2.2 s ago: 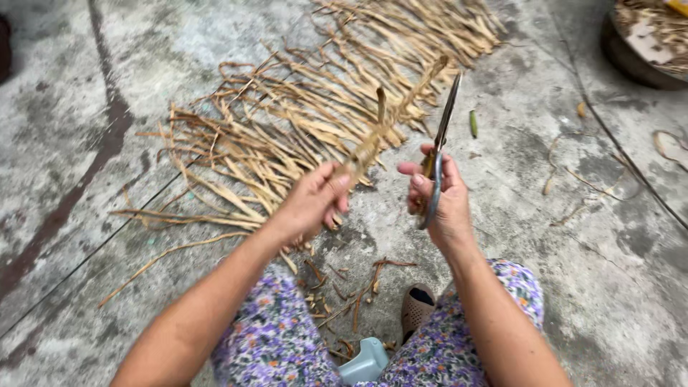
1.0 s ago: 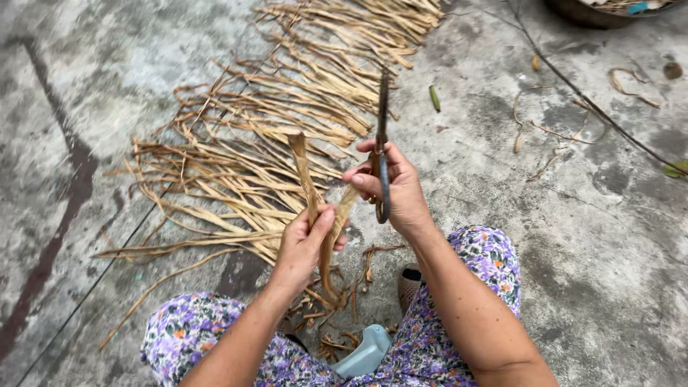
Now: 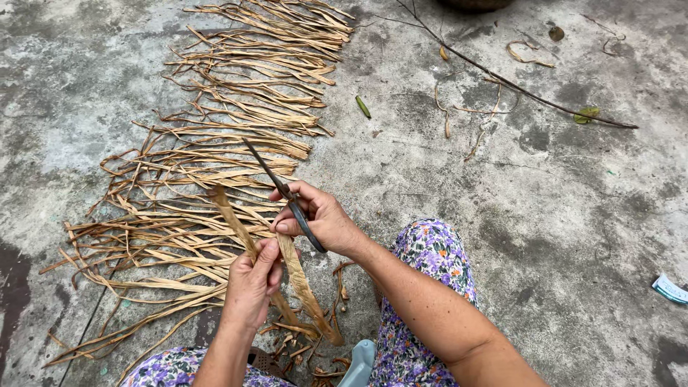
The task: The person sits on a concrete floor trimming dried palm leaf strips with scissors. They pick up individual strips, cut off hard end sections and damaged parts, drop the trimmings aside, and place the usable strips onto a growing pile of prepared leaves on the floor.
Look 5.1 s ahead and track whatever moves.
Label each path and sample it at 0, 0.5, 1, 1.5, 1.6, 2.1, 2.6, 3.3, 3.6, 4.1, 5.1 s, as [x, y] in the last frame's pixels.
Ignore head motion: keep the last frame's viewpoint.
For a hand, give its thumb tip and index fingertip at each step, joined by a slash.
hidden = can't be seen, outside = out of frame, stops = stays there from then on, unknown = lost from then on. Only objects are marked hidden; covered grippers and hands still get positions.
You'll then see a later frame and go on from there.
metal scissors: [288, 196] [292, 201] [303, 193] [297, 199] [296, 202] [298, 213] [301, 214] [296, 224] [290, 230] [295, 231] [309, 215]
bunch of dried palm leaf strips: [276, 269] [277, 264] [269, 269] [269, 273] [271, 274] [269, 272] [270, 265] [260, 257] [265, 260] [270, 262] [300, 254]
left hand: [274, 243]/[283, 247] [279, 246]/[282, 247] [274, 243]/[275, 239] [273, 246]/[272, 241] [274, 244]/[271, 239] [270, 242]/[266, 240] [273, 241]/[267, 239] [258, 227]/[255, 223] [264, 229]/[259, 227] [271, 227]/[266, 225] [309, 253]/[306, 242]
right hand: [279, 226]/[273, 197] [280, 232]/[274, 199] [286, 225]/[278, 193] [275, 235]/[270, 200] [275, 235]/[273, 202] [274, 236]/[274, 203] [277, 232]/[281, 206] [286, 263]/[290, 211] [280, 272]/[288, 219] [286, 262]/[291, 227] [289, 235]/[292, 204]

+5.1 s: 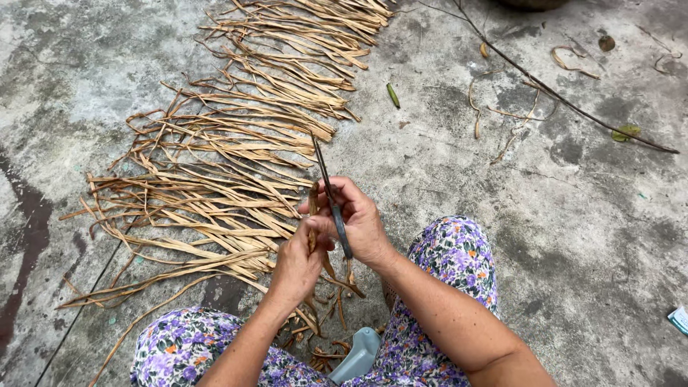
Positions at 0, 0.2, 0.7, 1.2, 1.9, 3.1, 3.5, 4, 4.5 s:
metal scissors: [332, 201] [351, 186] [339, 195] [352, 190] [352, 184] [329, 208] [320, 203] [305, 204] [415, 149]
bunch of dried palm leaf strips: [316, 239] [319, 232] [320, 245] [320, 250] [321, 251] [298, 239] [302, 240] [307, 229] [368, 190]
left hand: [324, 239]/[322, 227] [334, 245]/[324, 211] [312, 221]/[313, 213] [316, 220]/[323, 216] [324, 223]/[325, 215] [294, 205]/[291, 195] [302, 213]/[305, 200] [290, 207]/[284, 189] [367, 271]/[369, 257]
right hand: [310, 219]/[316, 188] [326, 208]/[330, 178] [319, 225]/[322, 189] [327, 222]/[330, 184] [330, 211]/[336, 177] [311, 233]/[319, 211] [304, 231]/[305, 201] [294, 234]/[298, 206] [381, 157]/[387, 141]

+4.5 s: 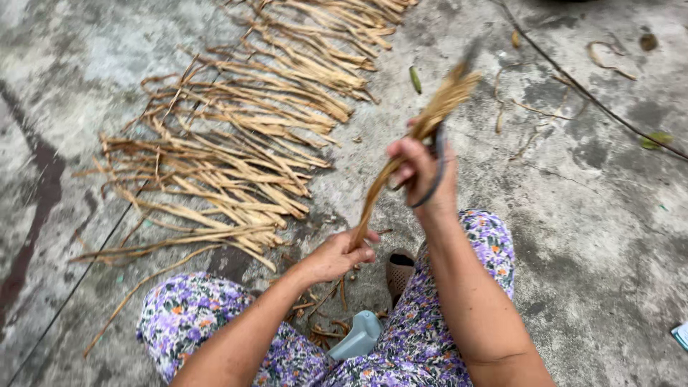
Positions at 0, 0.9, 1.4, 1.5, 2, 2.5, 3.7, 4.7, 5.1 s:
metal scissors: [441, 134] [385, 159] [317, 223] [316, 224] [349, 199] [316, 263] [346, 197] [314, 250] [346, 183]
bunch of dried palm leaf strips: [385, 174] [122, 190] [126, 207] [125, 211] [131, 211] [111, 205] [214, 212] [94, 226] outside
left hand: [375, 256]/[377, 243] [90, 180]/[106, 171] [92, 187]/[106, 180] [102, 184]/[118, 181] [120, 182]/[137, 180] [64, 192]/[75, 185] [197, 181]/[220, 185] [65, 175]/[81, 155] outside
right hand: [405, 140]/[411, 124] [376, 172]/[367, 157] [322, 230]/[305, 232] [321, 229]/[304, 233] [343, 202]/[334, 208] [319, 263]/[301, 273] [315, 219]/[329, 194] [315, 266]/[312, 258] [337, 210]/[337, 192]

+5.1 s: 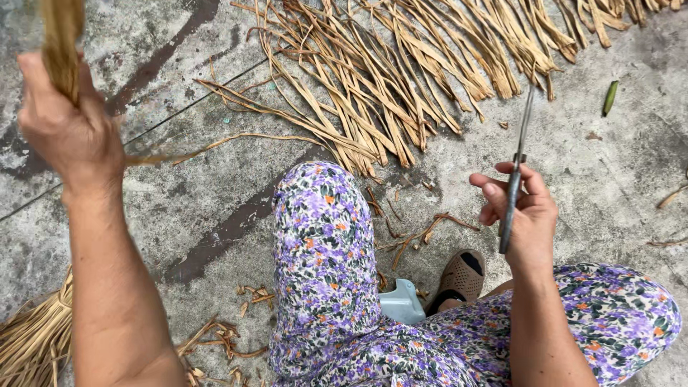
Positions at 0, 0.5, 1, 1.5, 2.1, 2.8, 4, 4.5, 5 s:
metal scissors: [518, 164] [544, 153] [533, 160] [521, 159] [519, 146] [580, 111] [582, 143] [583, 150] [508, 169]
bunch of dried palm leaf strips: [67, 81] [262, 150] [287, 239] stops
bunch of dried palm leaf strips: [285, 116] [285, 116] [285, 116] [289, 98] outside [685, 128] outside outside [647, 162]
left hand: [70, 68]/[71, 62] [262, 199]/[246, 171] [329, 148]/[339, 135] [332, 149]/[336, 145] [388, 5]/[383, 10] [498, 162]/[504, 166] [503, 173]/[505, 170] [507, 177]/[506, 169] [484, 145]/[484, 138]
right hand: [488, 185]/[498, 167] [509, 173]/[521, 155] [497, 179]/[512, 163] [487, 177]/[501, 161] [488, 160]/[499, 141] [525, 138]/[560, 106] [527, 160]/[557, 129] [523, 162]/[564, 132] [470, 189]/[499, 141]

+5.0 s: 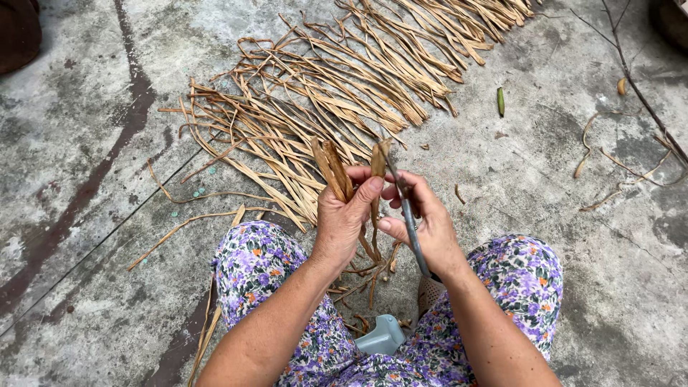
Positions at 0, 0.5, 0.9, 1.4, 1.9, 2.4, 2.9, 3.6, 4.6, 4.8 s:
metal scissors: [403, 196] [408, 199] [432, 186] [449, 187] [474, 174] [443, 188] [419, 196] [466, 172] [426, 184] [471, 164]
bunch of dried palm leaf strips: [360, 204] [366, 206] [381, 210] [401, 218] [388, 225] [362, 201] [353, 207] [408, 213] [406, 179] [442, 172]
left hand: [376, 183]/[377, 176] [388, 188]/[390, 185] [398, 193]/[407, 188] [415, 208]/[416, 213] [394, 195]/[407, 206] [375, 181]/[381, 189] [370, 179]/[372, 189] [422, 224]/[414, 219] [393, 190]/[383, 147] [416, 242]/[417, 214]
right hand: [377, 222]/[392, 175] [385, 219]/[394, 194] [398, 203]/[412, 180] [415, 199]/[437, 172] [432, 193]/[451, 166] [416, 208]/[425, 171] [403, 222]/[407, 198] [428, 188]/[449, 160] [396, 194]/[408, 173] [435, 180]/[450, 161]

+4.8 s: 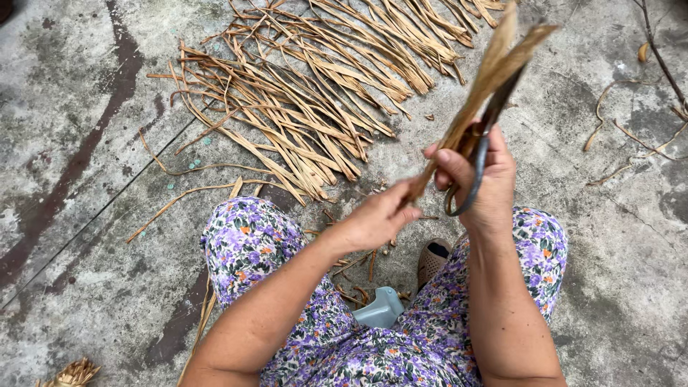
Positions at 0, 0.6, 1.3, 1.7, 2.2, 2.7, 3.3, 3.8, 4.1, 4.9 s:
metal scissors: [480, 131] [533, 125] [384, 196] [393, 186] [409, 173] [426, 177] [445, 165] [460, 154] [457, 157] [454, 163]
bunch of dried palm leaf strips: [449, 140] [357, 141] [269, 96] [283, 104] [302, 114] [285, 112] [286, 124] [139, 138] [89, 234] [206, 281]
left hand: [418, 214]/[420, 185] [358, 128]/[377, 134] [214, 104]/[226, 93] [223, 106]/[237, 99] [244, 109]/[257, 104] [226, 107]/[237, 101] [237, 111]/[251, 107] [101, 127]/[112, 117] [97, 223]/[111, 225] [227, 246]/[194, 247]
right hand: [441, 149]/[458, 128] [495, 129]/[512, 108] [381, 206]/[363, 196] [389, 195]/[370, 183] [407, 176]/[384, 173] [417, 178]/[401, 169] [431, 167]/[418, 164] [467, 156]/[440, 155] [471, 164]/[443, 167] [465, 164]/[442, 173]

